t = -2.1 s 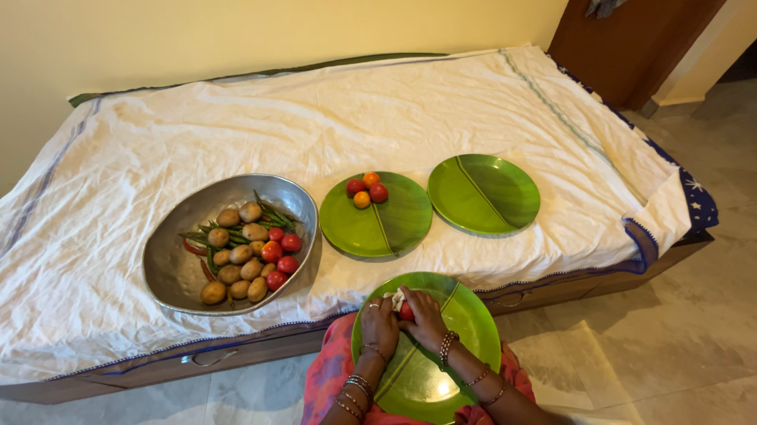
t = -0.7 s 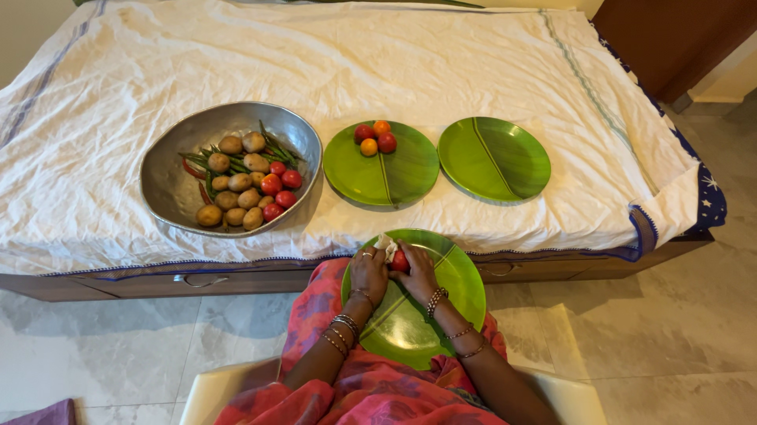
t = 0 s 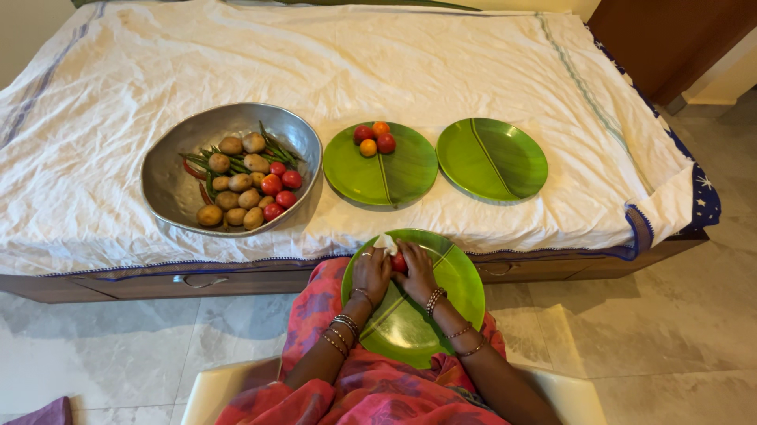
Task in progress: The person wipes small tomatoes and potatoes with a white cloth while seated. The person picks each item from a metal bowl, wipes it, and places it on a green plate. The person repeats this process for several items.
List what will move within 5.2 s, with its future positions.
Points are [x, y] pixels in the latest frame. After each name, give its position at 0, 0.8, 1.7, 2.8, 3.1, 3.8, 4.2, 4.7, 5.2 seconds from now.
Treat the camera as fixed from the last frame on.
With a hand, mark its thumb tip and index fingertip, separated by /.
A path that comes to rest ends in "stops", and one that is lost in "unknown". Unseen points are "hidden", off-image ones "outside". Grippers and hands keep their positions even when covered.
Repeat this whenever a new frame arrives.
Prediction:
small white cloth: [386, 244] [418, 250] [393, 246] [394, 249] [405, 249] [414, 252] [393, 246] [400, 246] [406, 248]
left hand: [388, 257]/[388, 249] [405, 266]/[417, 251] [389, 265]/[392, 247] [389, 268]/[392, 250] [394, 265]/[405, 250] [401, 267]/[412, 254] [390, 266]/[391, 246] [387, 261]/[398, 246] [395, 265]/[407, 250]
right hand: [393, 275]/[400, 240] [404, 274]/[411, 252] [394, 274]/[404, 243] [393, 277]/[405, 243] [395, 275]/[410, 245] [397, 275]/[403, 248] [392, 276]/[401, 237] [394, 277]/[405, 240] [398, 275]/[407, 246]

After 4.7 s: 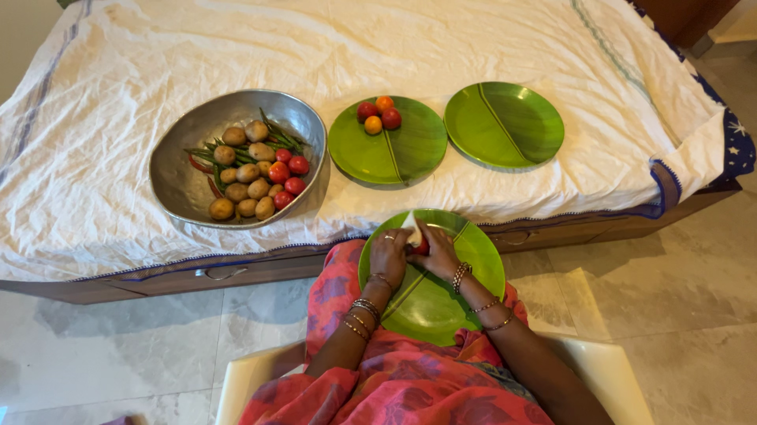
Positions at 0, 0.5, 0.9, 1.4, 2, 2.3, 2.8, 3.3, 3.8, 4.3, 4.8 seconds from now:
small red tomato: [421, 246] [422, 245] [423, 245] [417, 243] [418, 241] [417, 240] [418, 239] [422, 239] [409, 231] [408, 224] [408, 219]
small white cloth: [412, 230] [419, 232] [414, 232] [403, 232] [402, 230] [403, 228] [408, 219] [389, 211] [385, 209] [383, 204] [375, 198]
green leaf-pattern plate: [432, 279] [432, 279] [432, 279] [432, 279] [432, 279] [432, 279] [436, 275] [437, 269] [431, 253] stops
left hand: [400, 246]/[410, 230] [408, 250]/[420, 234] [404, 248]/[412, 231] [400, 246]/[404, 233] [396, 246]/[401, 230] [399, 242]/[402, 227] [396, 227]/[406, 214] [386, 220]/[386, 207] [380, 219]/[381, 203] [378, 210]/[379, 199] [370, 204]/[369, 194]
right hand: [409, 261]/[417, 222] [412, 258]/[419, 228] [411, 258]/[420, 220] [410, 260]/[413, 223] [411, 258]/[414, 220] [409, 256]/[416, 219] [409, 255]/[421, 221] [414, 253]/[425, 218] [402, 245]/[409, 212] [404, 239]/[408, 205] [406, 235]/[408, 203]

